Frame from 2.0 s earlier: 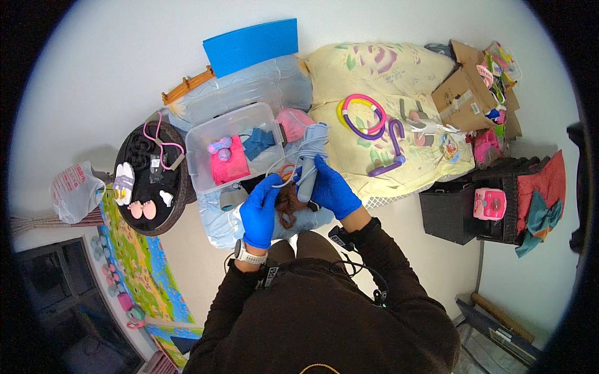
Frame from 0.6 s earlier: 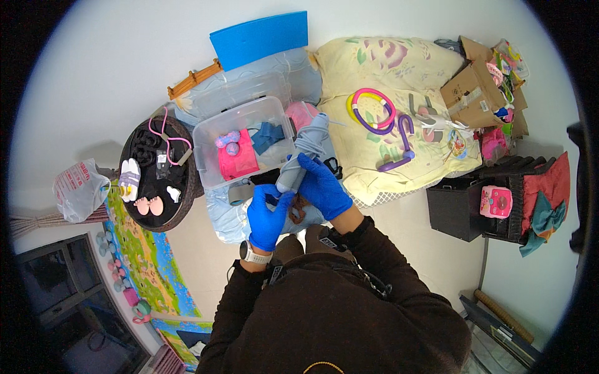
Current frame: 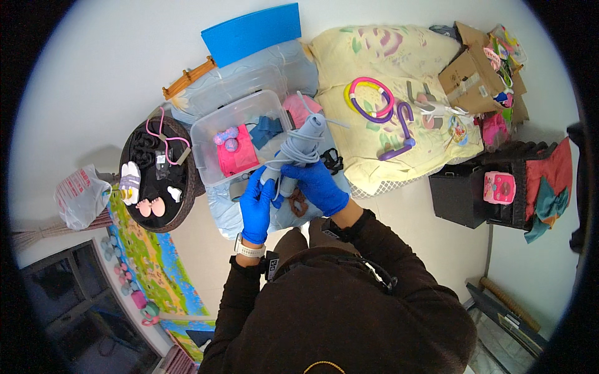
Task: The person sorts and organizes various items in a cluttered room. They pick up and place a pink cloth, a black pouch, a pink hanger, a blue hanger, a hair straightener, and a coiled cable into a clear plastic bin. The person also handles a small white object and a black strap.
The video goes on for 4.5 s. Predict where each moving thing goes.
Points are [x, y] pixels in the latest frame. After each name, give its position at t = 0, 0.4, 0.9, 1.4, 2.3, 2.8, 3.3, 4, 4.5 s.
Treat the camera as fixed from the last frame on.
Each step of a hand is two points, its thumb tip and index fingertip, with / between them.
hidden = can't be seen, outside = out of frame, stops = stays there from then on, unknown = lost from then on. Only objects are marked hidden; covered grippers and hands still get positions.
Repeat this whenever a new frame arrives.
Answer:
light blue jump rope: [297, 152] [293, 149] [284, 167] [273, 167] [276, 169] [280, 179] [284, 180] [330, 177] [355, 203]
left hand: [272, 183]/[269, 169] [277, 186]/[267, 169] [271, 187]/[271, 174] [262, 168]/[249, 150] [260, 158]/[252, 145] [259, 165]/[252, 150] [264, 165]/[252, 153] [267, 187]/[265, 182] [259, 176]/[255, 176]
right hand: [285, 170]/[285, 150] [281, 170]/[289, 141] [289, 184]/[284, 160] [281, 196]/[280, 149] [294, 194]/[290, 180] [301, 201]/[286, 197] [300, 214]/[294, 207] [331, 192]/[327, 196] [353, 213]/[356, 217]

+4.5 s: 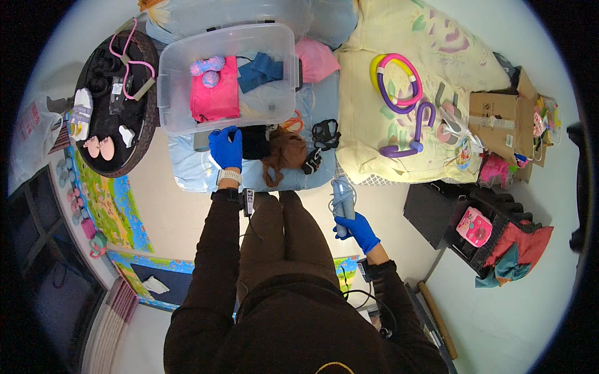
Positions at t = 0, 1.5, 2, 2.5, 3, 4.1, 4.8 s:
light blue jump rope: [343, 204] [254, 191] [255, 204] [262, 204] [267, 197] [252, 191] [246, 190]
black drawstring pouch: [255, 142] [230, 155] [233, 162] [234, 165] [234, 166] [234, 165] [233, 171]
left hand: [236, 132]/[231, 131] [243, 172]/[242, 166] [241, 174]/[241, 171] [242, 175]/[240, 171] [254, 183]/[253, 177] [244, 193]/[243, 187] [234, 191]/[231, 184]
right hand: [337, 217]/[337, 218] [255, 204]/[252, 210] [259, 228]/[267, 214] [266, 224]/[273, 212] [266, 209]/[275, 201] [250, 187]/[251, 190] [269, 183]/[273, 179]

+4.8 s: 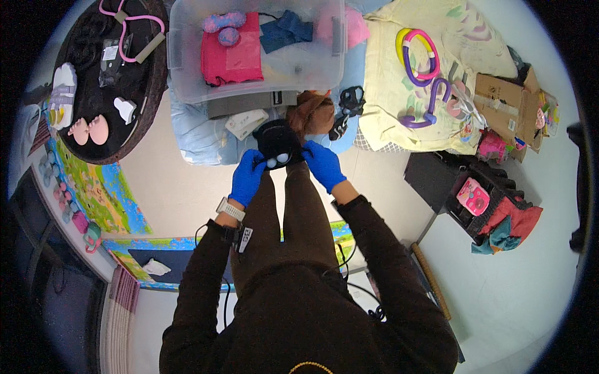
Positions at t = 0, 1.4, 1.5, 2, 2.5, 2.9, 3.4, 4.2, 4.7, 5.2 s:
black drawstring pouch: [277, 142] [285, 155] [286, 156] [284, 161] [289, 117] [260, 45] [229, 67] [237, 64] stops
small black and white strap bundle: [339, 127] [339, 127] [339, 127] [339, 127] [339, 127] [339, 127] [339, 127] [339, 127] [344, 139] [344, 123]
left hand: [264, 163]/[260, 155] [230, 177]/[234, 179] [236, 180]/[239, 185] [300, 193]/[297, 199] [314, 198]/[313, 181] [233, 191]/[231, 178] [248, 199]/[249, 191] [274, 147]/[274, 141] [303, 144]/[304, 141] [297, 128]/[296, 119]
right hand: [303, 153]/[305, 148] [346, 165]/[341, 164] [343, 172]/[337, 169] [324, 188]/[312, 194] [308, 134]/[298, 133] [270, 66]/[272, 32] [253, 77]/[236, 57] [345, 129]/[344, 130] [339, 137]/[340, 136] [344, 110]/[348, 108]

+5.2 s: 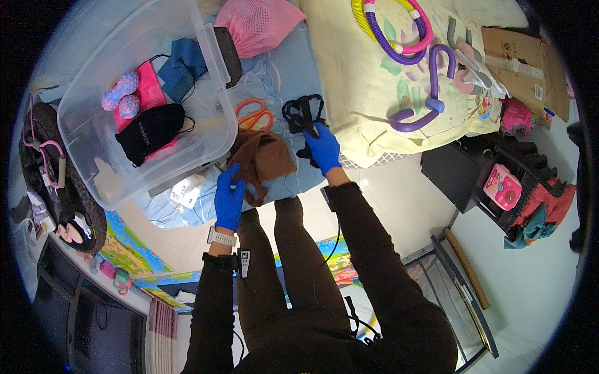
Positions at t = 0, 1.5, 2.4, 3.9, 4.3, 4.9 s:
black strap: [303, 114] outside outside outside outside [122, 333]
small black and white strap bundle: [306, 153] [290, 120] stops
left hand: [242, 182]/[239, 170] outside/[199, 373] outside [202, 359]/[195, 344] [156, 347]/[158, 340] [138, 352]/[146, 357]
right hand: [304, 133]/[311, 127] outside/[220, 359] unknown

